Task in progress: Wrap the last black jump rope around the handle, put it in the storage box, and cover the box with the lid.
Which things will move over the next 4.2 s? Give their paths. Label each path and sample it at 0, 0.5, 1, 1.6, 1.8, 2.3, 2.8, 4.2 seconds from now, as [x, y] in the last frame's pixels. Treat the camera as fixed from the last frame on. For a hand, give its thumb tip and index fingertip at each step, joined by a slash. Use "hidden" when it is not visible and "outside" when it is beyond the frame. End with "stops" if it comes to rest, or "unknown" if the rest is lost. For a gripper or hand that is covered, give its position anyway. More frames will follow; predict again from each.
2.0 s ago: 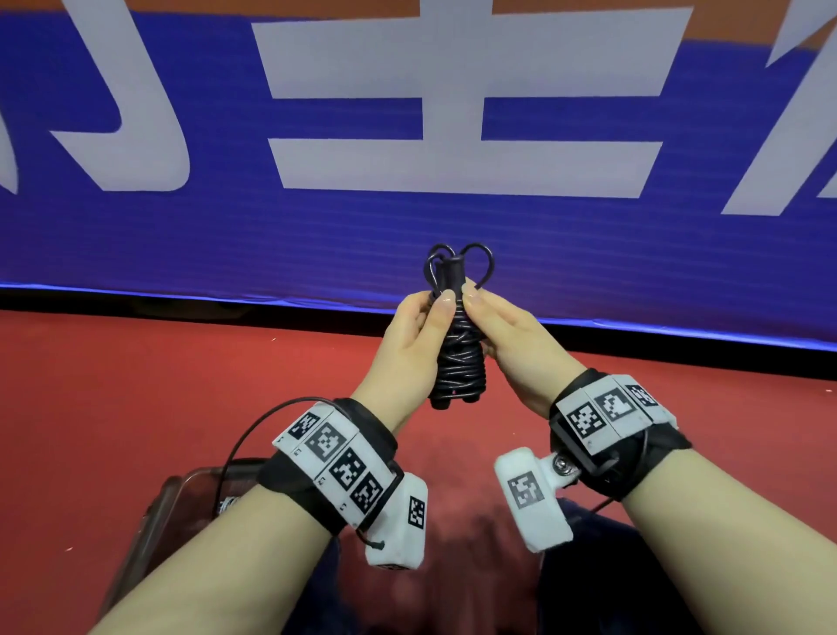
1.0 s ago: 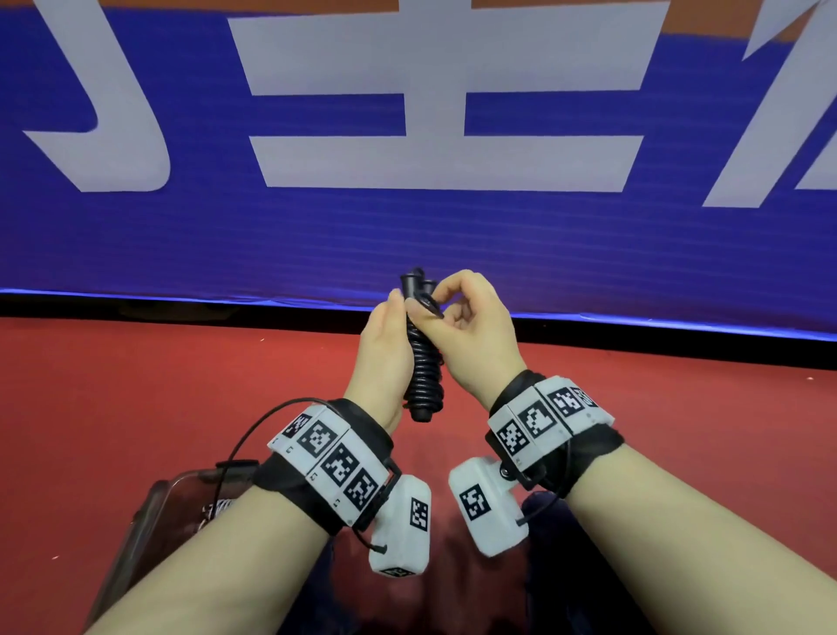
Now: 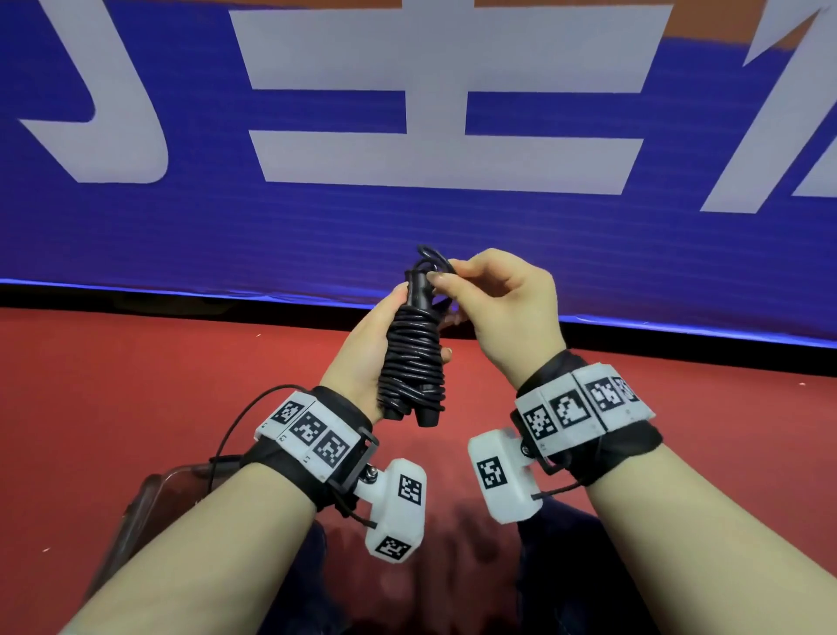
black jump rope: [413, 351] [399, 343] [385, 349] [397, 368] [388, 364] [391, 360] [397, 369] [436, 328]
left hand: [411, 278]/[440, 290] [393, 275]/[418, 298] [385, 282]/[417, 307] [410, 312]/[432, 326] [398, 306]/[421, 324] [394, 294]/[426, 312] [401, 302]/[435, 321] [393, 292]/[398, 311]
right hand: [437, 278]/[451, 287] [462, 291]/[433, 261] [465, 304]/[429, 275] [455, 337]/[431, 322] [427, 326]/[404, 314] [439, 304]/[440, 289] [439, 312]/[432, 302] [420, 339]/[432, 282]

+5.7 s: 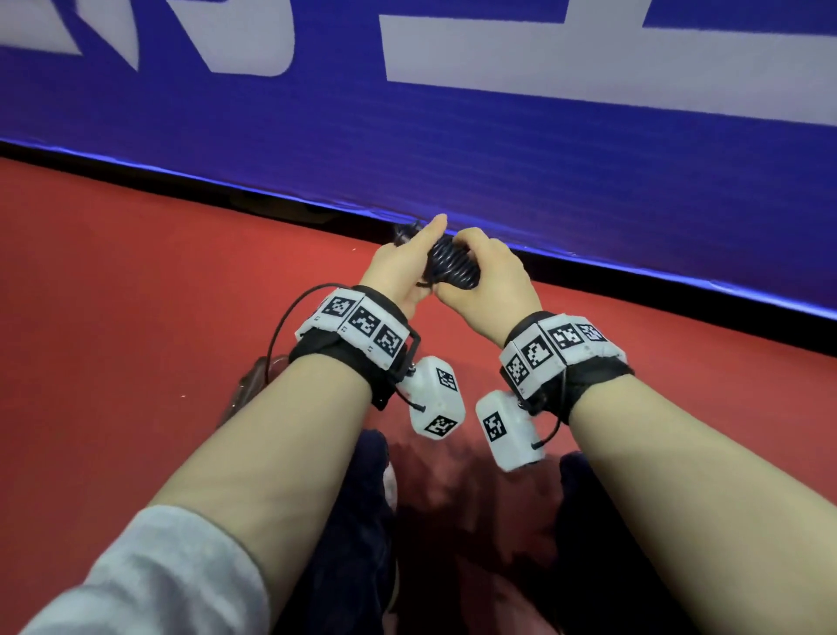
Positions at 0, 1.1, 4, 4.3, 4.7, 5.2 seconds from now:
black jump rope: [445, 259] [232, 323] [278, 465] [278, 465] [278, 465] hidden
translucent brown box lid: [246, 389] hidden [225, 410] [223, 428] [212, 421] [257, 416]
left hand: [444, 220]/[441, 244] [210, 303]/[222, 315] [183, 438]/[187, 450] [199, 462]/[204, 488] [199, 472]/[201, 487] [204, 469]/[221, 480]
right hand: [433, 284]/[449, 248] [236, 339]/[261, 307] [248, 371]/[255, 374] [233, 379]/[251, 351] [239, 382]/[263, 349] [312, 355]/[321, 355]

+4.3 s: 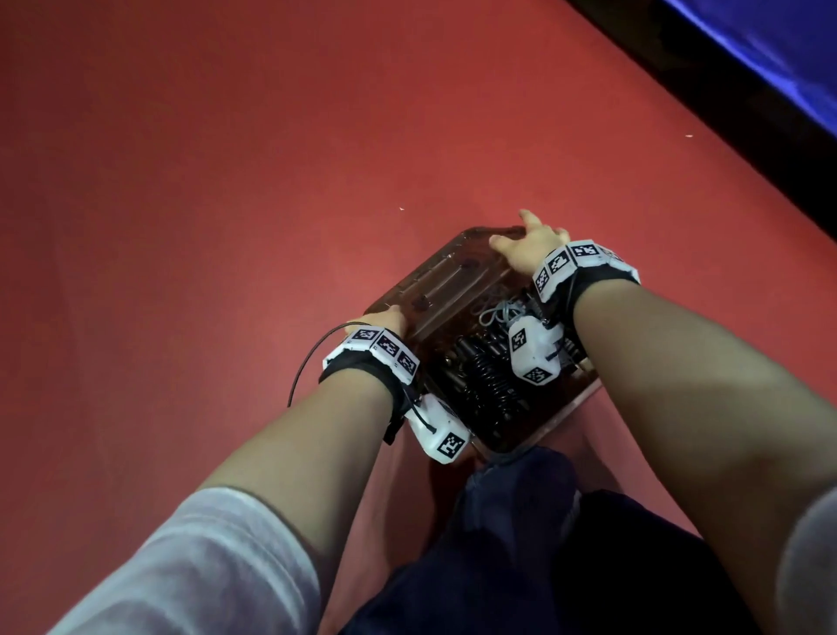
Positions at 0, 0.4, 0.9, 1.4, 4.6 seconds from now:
translucent brown box lid: [445, 285] [442, 273] [501, 309] [518, 335] [525, 345]
left hand: [409, 309]/[395, 334] [408, 323]/[398, 336] [425, 335]/[427, 352] [440, 383]/[422, 369] [456, 386]/[448, 379]
right hand: [490, 239]/[521, 213] [498, 249]/[542, 221] [617, 278]/[621, 283] [622, 325]/[623, 310] [602, 320]/[602, 303]

